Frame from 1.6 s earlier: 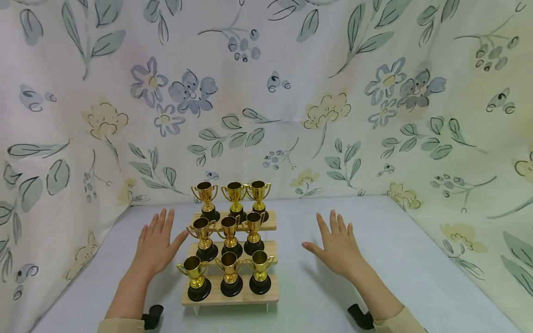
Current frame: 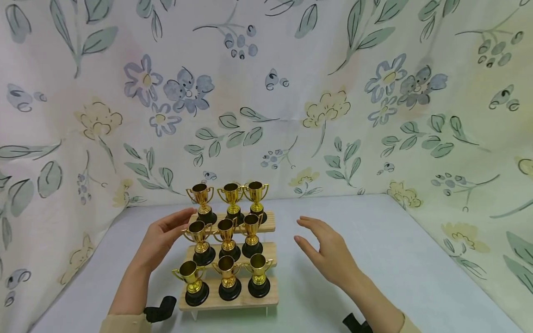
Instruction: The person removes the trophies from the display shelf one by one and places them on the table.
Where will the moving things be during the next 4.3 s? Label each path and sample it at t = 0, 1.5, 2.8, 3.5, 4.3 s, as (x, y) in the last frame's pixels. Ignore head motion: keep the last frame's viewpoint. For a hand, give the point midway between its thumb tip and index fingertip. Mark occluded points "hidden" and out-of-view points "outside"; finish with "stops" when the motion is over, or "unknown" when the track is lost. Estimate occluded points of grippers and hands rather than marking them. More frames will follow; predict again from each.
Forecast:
small gold trophy with black base: (259, 276) (259, 276) (264, 277) (294, 263) (303, 224)
right hand: (295, 232) (259, 261) (262, 265) (296, 251) (304, 213)

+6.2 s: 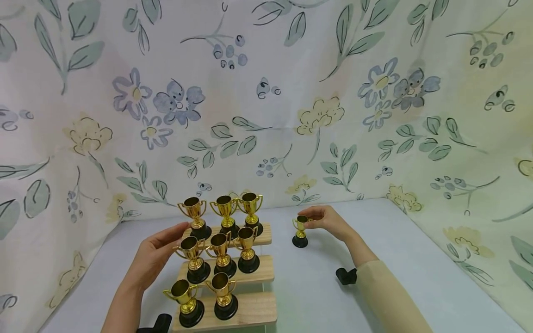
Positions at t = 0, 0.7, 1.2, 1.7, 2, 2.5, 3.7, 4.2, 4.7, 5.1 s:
right hand: (301, 221) (301, 220) (304, 216) (304, 205) (297, 214) (284, 236) (236, 281) (225, 283) (218, 285) (217, 286)

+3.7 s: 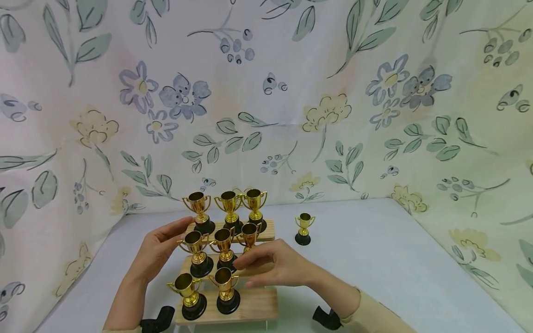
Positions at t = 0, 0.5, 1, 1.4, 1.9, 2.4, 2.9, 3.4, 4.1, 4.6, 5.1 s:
small copper-gold trophy with black base: (226, 290) (226, 290) (226, 290) (225, 292) (229, 293) (242, 293) (260, 287) (275, 284) (297, 262) (308, 248) (319, 238)
right hand: (239, 277) (228, 279) (221, 281) (220, 281) (224, 283) (238, 282) (259, 274) (275, 269) (300, 249) (313, 235) (324, 225)

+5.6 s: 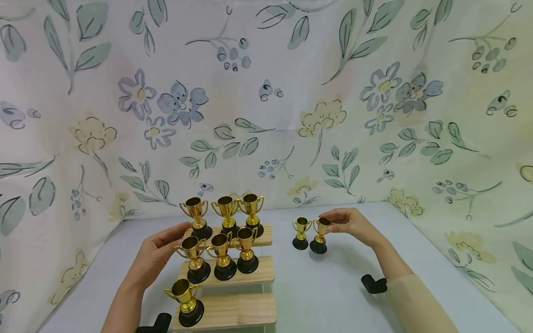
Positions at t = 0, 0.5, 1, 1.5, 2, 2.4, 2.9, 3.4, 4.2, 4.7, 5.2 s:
right hand: (324, 224) (325, 223) (325, 224) (325, 224) (327, 224) (329, 221) (325, 209) (303, 228) (279, 260) (246, 281) (214, 294)

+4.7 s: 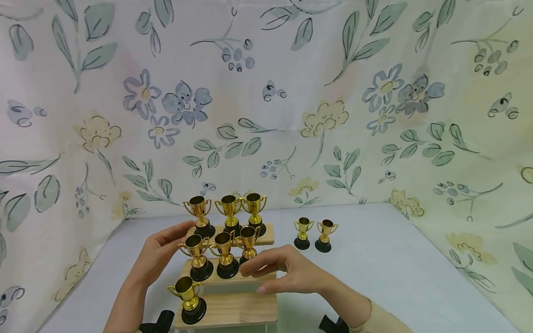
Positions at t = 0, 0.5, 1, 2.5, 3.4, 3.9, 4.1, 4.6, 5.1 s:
small gold trophy with black base: (189, 301) (189, 301) (189, 301) (189, 301) (204, 307) (223, 302) (232, 300) (257, 293) (275, 284)
right hand: (249, 279) (218, 291) (196, 293) (177, 290) (193, 295) (215, 292) (225, 290) (253, 280) (274, 269)

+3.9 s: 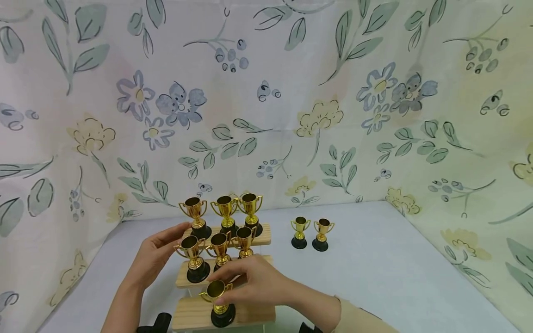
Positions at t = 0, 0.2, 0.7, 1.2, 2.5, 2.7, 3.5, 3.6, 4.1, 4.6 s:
small gold trophy with black base: (220, 303) (229, 300) (254, 294) (273, 284) (322, 240) (329, 236) (343, 232) stops
right hand: (211, 294) (221, 291) (249, 281) (270, 269) (327, 228) (335, 224) (347, 219) (348, 219) (346, 222) (345, 224)

